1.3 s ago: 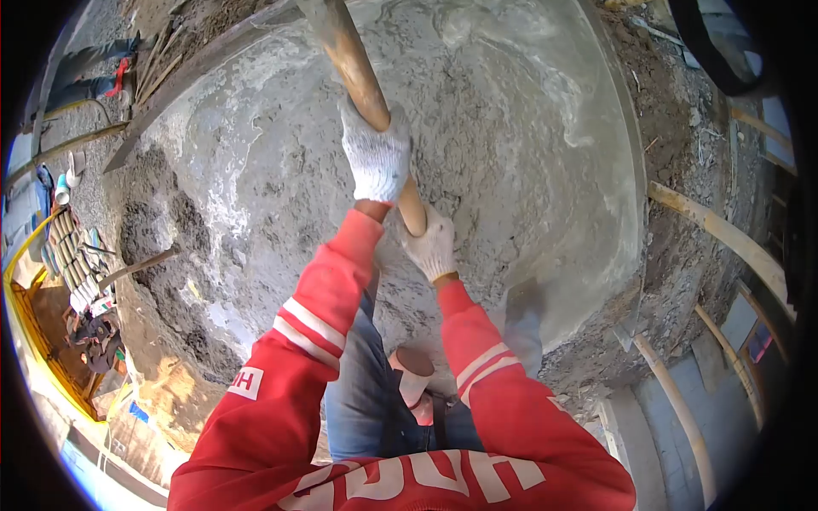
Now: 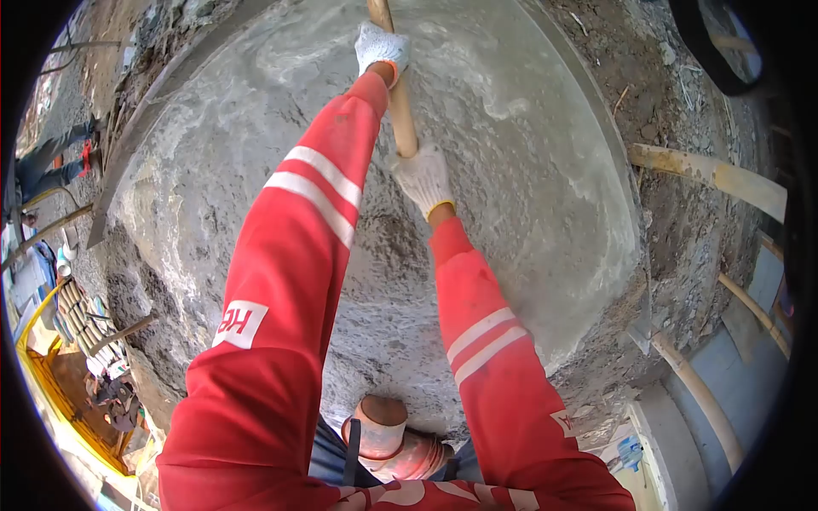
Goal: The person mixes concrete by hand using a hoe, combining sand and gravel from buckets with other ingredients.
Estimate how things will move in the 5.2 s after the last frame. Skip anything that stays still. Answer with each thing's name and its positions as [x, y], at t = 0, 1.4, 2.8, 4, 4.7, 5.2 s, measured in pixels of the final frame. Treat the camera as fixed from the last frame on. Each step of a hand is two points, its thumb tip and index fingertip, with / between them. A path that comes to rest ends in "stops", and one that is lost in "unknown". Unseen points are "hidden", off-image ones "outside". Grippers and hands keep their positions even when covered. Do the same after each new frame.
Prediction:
wooden-handled hoe: [387, 45] [392, 105] [517, 105] [122, 229] [311, 315] [287, 246]
left hand: [398, 29]/[378, 29] [409, 124]/[391, 122] [516, 128]/[497, 123] [145, 222]/[141, 228] [305, 273]/[306, 279] [316, 236]/[315, 239]
right hand: [391, 161]/[405, 153] [386, 256]/[408, 251] [507, 238]/[516, 242] [187, 290]/[191, 269] [430, 423]/[439, 400] [395, 404]/[407, 384]

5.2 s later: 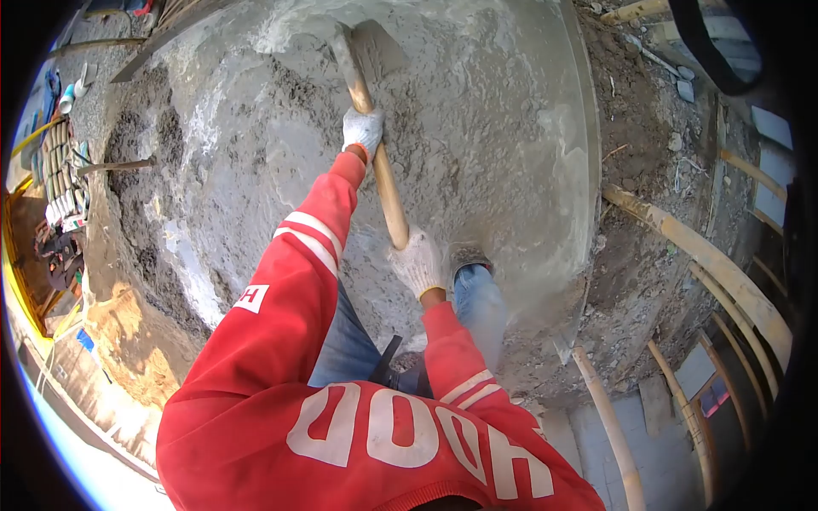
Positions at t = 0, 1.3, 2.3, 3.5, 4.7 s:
wooden-handled hoe: [367, 115] [218, 115] [452, 252] [248, 96] [431, 223]
left hand: [382, 122]/[376, 126] [241, 119]/[237, 126] [464, 245]/[464, 248] [272, 106]/[263, 110] [438, 206]/[436, 211]
right hand: [389, 255]/[402, 246] [229, 162]/[243, 156] [513, 374]/[527, 362] [257, 142]/[274, 134] [487, 337]/[499, 325]

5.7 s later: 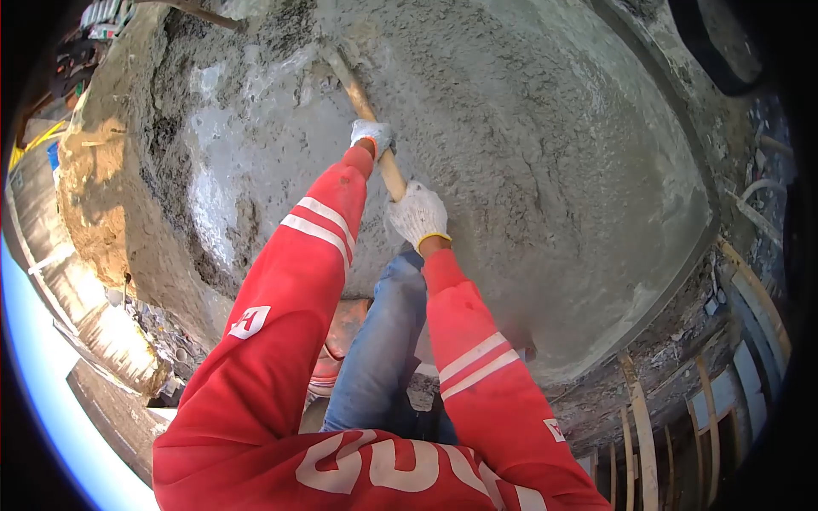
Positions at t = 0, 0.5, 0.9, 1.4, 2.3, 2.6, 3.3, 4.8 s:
wooden-handled hoe: [364, 112] [521, 279] [530, 367] [527, 184] hidden hidden hidden hidden
left hand: [383, 125]/[379, 128] [497, 225]/[496, 229] [557, 364]/[553, 364] [517, 146]/[516, 152] [314, 347]/[317, 346] [439, 363]/[435, 362] [465, 423]/[456, 414] unknown
right hand: [389, 204]/[407, 197] [532, 369]/[544, 360] [541, 448]/[549, 443] [531, 301]/[541, 296] [570, 326]/[598, 306] [721, 250]/[726, 259] [687, 128]/[688, 122] [688, 384]/[702, 370]

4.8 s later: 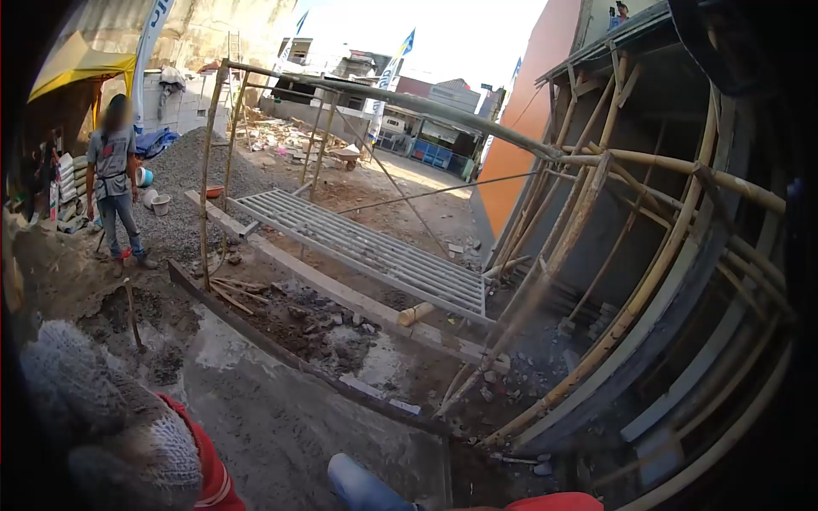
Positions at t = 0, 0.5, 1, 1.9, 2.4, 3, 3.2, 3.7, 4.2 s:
wooden-handled hoe: hidden [445, 461] [415, 378] [373, 417] [326, 454] stops
left hand: [93, 377]/[61, 353] outside outside outside [197, 504]/[176, 503] unknown
right hand: [463, 488]/[470, 478] outside [441, 443]/[445, 439] [383, 430]/[385, 428] [396, 462]/[398, 461] [399, 465]/[400, 466] [410, 468]/[412, 467] [433, 481]/[435, 482] [427, 480]/[430, 482]

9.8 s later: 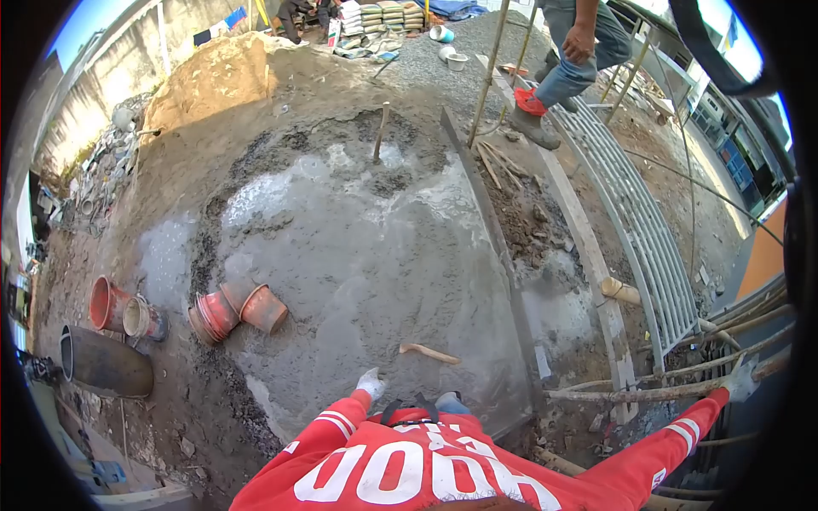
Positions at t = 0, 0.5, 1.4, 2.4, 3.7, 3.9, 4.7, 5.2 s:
left hand: [386, 378]/[384, 373] [328, 322]/[321, 305] [254, 103]/[204, 66] [367, 391]/[361, 386] [324, 420]/[320, 419] [330, 422]/[326, 419] [338, 412]/[335, 410] [337, 400]/[334, 399]
right hand: [752, 351]/[752, 373] [759, 345]/[752, 372] [756, 358]/[759, 366] [589, 386]/[595, 394] [429, 392]/[438, 387] [442, 387]/[450, 384] stops

